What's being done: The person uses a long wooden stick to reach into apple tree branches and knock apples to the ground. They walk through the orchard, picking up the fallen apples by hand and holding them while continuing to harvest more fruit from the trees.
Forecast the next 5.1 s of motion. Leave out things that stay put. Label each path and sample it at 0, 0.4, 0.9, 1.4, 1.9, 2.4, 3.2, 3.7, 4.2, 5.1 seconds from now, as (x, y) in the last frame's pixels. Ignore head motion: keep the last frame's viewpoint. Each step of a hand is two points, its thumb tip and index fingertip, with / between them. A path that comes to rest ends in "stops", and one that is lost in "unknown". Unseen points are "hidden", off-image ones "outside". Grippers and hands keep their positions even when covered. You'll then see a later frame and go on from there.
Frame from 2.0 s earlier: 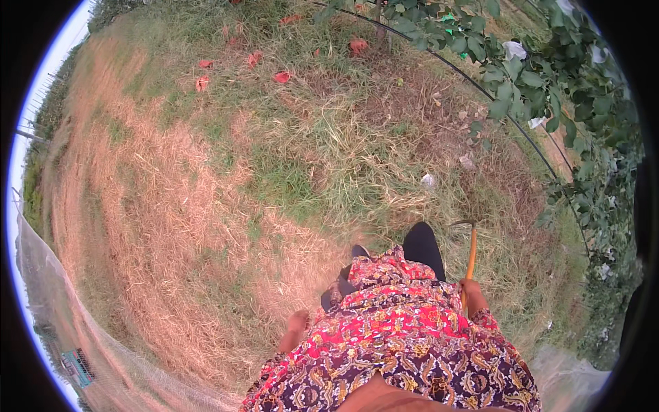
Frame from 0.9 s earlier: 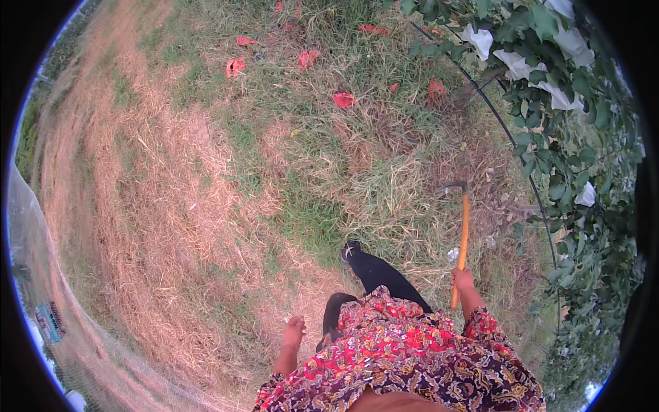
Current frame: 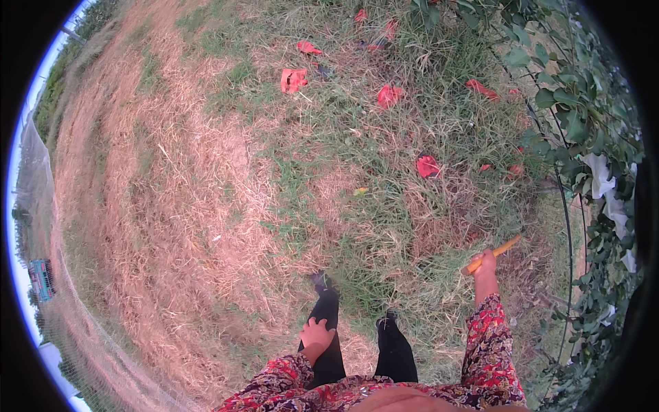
long wooden-handled sickle: (501, 248) (426, 277) (499, 231) (443, 266) (410, 165) (453, 223) (411, 232) (400, 120) (424, 214) (441, 158)
left hand: (334, 330)/(324, 321) (329, 331)/(321, 323) (329, 331)/(321, 322) (330, 330)/(323, 322) (327, 328)/(321, 321) (324, 321)/(318, 314) (317, 321)/(312, 315) (313, 325)/(309, 319) (316, 319)/(313, 314) (328, 331)/(324, 324)
right hand: (484, 248)/(484, 253) (391, 309)/(394, 311) (476, 237)/(476, 242) (422, 315)/(425, 317) (383, 181)/(387, 185) (433, 272)/(436, 274) (395, 284)/(399, 284) (373, 129)/(377, 131) (407, 276)/(410, 274) (444, 218)/(449, 213)

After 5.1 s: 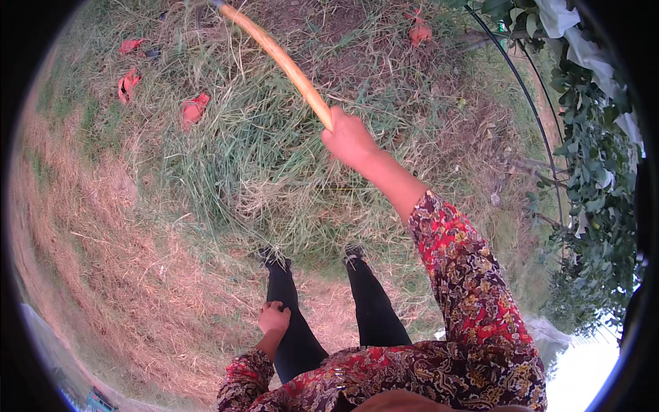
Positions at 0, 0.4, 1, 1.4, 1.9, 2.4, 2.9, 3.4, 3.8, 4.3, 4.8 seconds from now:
long wooden-handled sickle: (285, 64) (388, 204) (408, 106) (441, 223) (389, 233) (479, 133) (449, 301) (430, 171) (323, 249) (460, 193) (457, 209)
left hand: (287, 310)/(280, 305) (292, 314)/(285, 309) (291, 311)/(285, 307) (292, 310)/(286, 305) (288, 310)/(282, 305) (283, 308)/(279, 303) (288, 309)/(283, 303) (285, 309)/(280, 304) (284, 307)/(279, 302) (308, 355)/(297, 347) (306, 369)/(304, 362)
right hand: (328, 134)/(335, 124) (394, 276)/(404, 264) (429, 176)/(437, 169) (446, 289)/(451, 285) (382, 276)/(387, 275) (468, 193)/(476, 190) (459, 350)/(462, 347) (391, 210)/(395, 212) (348, 304)/(353, 301) (455, 271)/(459, 269) (457, 269)/(461, 268)

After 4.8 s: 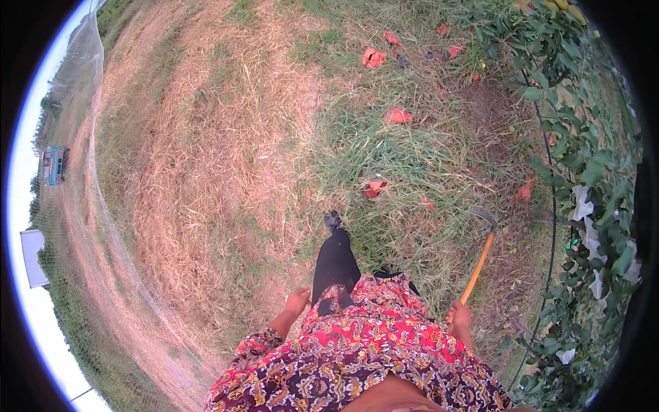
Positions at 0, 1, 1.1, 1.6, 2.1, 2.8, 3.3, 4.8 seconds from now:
long wooden-handled sickle: (478, 268) (467, 249) (461, 247) (439, 202) (437, 167) (448, 87) (474, 71) (414, 66)
left hand: (308, 292)/(306, 290) (263, 261)/(263, 262) (266, 267)/(263, 267) (262, 258)/(260, 257) (246, 189)/(249, 190) (304, 89)/(300, 89) (315, 90)/(312, 82) (307, 76)/(308, 74)
right hand: (454, 303)/(456, 305) (433, 285)/(439, 286) (431, 279)/(437, 278) (417, 221)/(417, 225) (417, 188)/(417, 192) (430, 102)/(432, 105) (462, 70)/(459, 71) (386, 76)/(389, 78)

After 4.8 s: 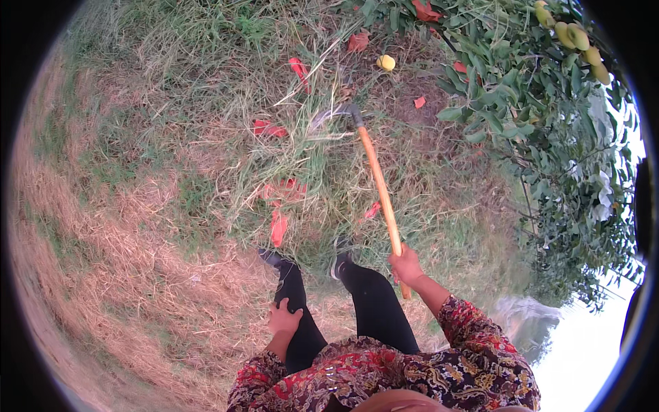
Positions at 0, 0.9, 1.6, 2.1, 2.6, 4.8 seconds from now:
long wooden-handled sickle: (382, 191) (354, 186) (369, 223) (348, 185) (394, 180) (440, 250)
yellow apple: (386, 63) (386, 63) (386, 69) (362, 83) (320, 108) (303, 358)
left hand: (301, 312)/(285, 300) (336, 204)/(334, 191) (385, 79)/(384, 62) (346, 80)/(363, 81) (292, 116)/(301, 94) (277, 347)/(300, 331)
right hand: (390, 256)/(394, 253) (365, 241)/(368, 240) (366, 229)/(370, 234) (358, 229)/(361, 234) (395, 227)/(396, 236) (438, 300)/(442, 297)

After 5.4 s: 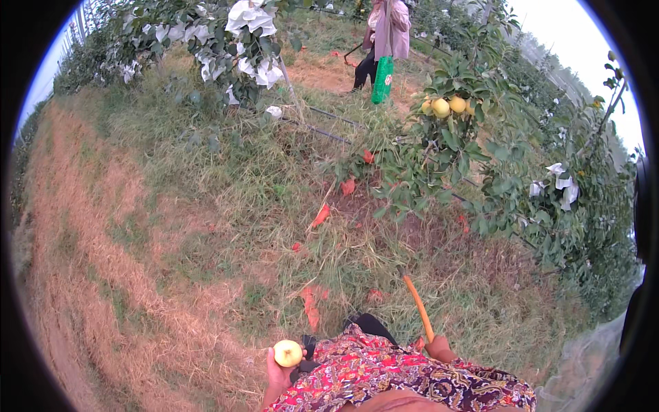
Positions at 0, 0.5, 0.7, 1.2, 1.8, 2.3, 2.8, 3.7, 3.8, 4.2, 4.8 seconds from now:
long wooden-handled sickle: (420, 304) (411, 295) (409, 299) (396, 279) (346, 263) (327, 215) (315, 185) (345, 274) (364, 297) (316, 203) (308, 237)
yellow apple: (287, 353) (285, 359) (281, 361) (276, 368) (268, 362) (255, 334) (244, 339) (234, 331) stops
left hand: (267, 348)/(294, 345) (265, 349)/(283, 344) (263, 352)/(279, 347) (257, 360)/(271, 354) (251, 358)/(263, 349) (238, 327)/(254, 322) (234, 331)/(246, 328) (226, 322)/(239, 322) stops
right hand: (425, 340)/(433, 342) (422, 341)/(426, 339) (417, 343)/(422, 342) (411, 326)/(415, 324) (374, 303)/(380, 302) (349, 244)/(354, 244) (308, 204)/(309, 208) (347, 307)/(357, 305) (366, 331)/(374, 330) (313, 224)/(318, 227) (308, 273)/(312, 273)

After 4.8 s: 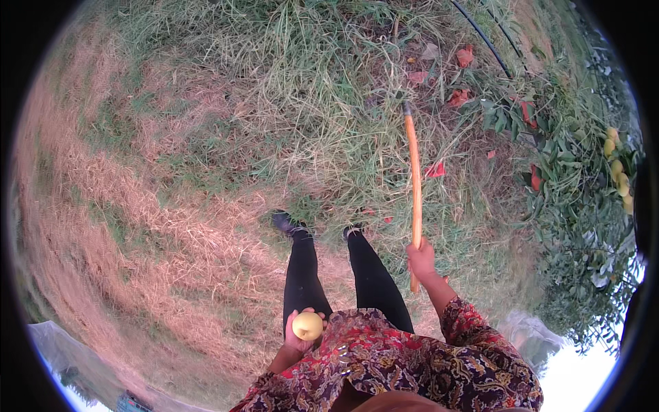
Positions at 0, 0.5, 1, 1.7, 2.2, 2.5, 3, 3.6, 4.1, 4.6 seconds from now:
long wooden-handled sickle: (416, 185) (295, 217) (358, 162) (394, 191) (379, 38) (320, 108) (390, 69) (317, 136) outside (293, 82)
yellow apple: (307, 327) (296, 328) (262, 316) (250, 309) (251, 299) (235, 292) (203, 263) (169, 264) (171, 270) (162, 259)
left hand: (293, 310)/(310, 310) (282, 311)/(299, 310) (245, 302)/(262, 299) (234, 294)/(252, 291) (233, 287)/(251, 283) (217, 275)/(235, 271) (192, 245)/(208, 244) (163, 245)/(175, 246) (165, 252)/(178, 255) (158, 240)/(170, 245)
right hand: (407, 248)/(411, 247) (297, 267)/(304, 266) (354, 235)/(359, 235) (394, 253)/(403, 249) (359, 42)/(361, 46) (309, 157)/(314, 159) (368, 109)/(371, 109) (307, 218)/(318, 214) outside (286, 150)/(294, 147)

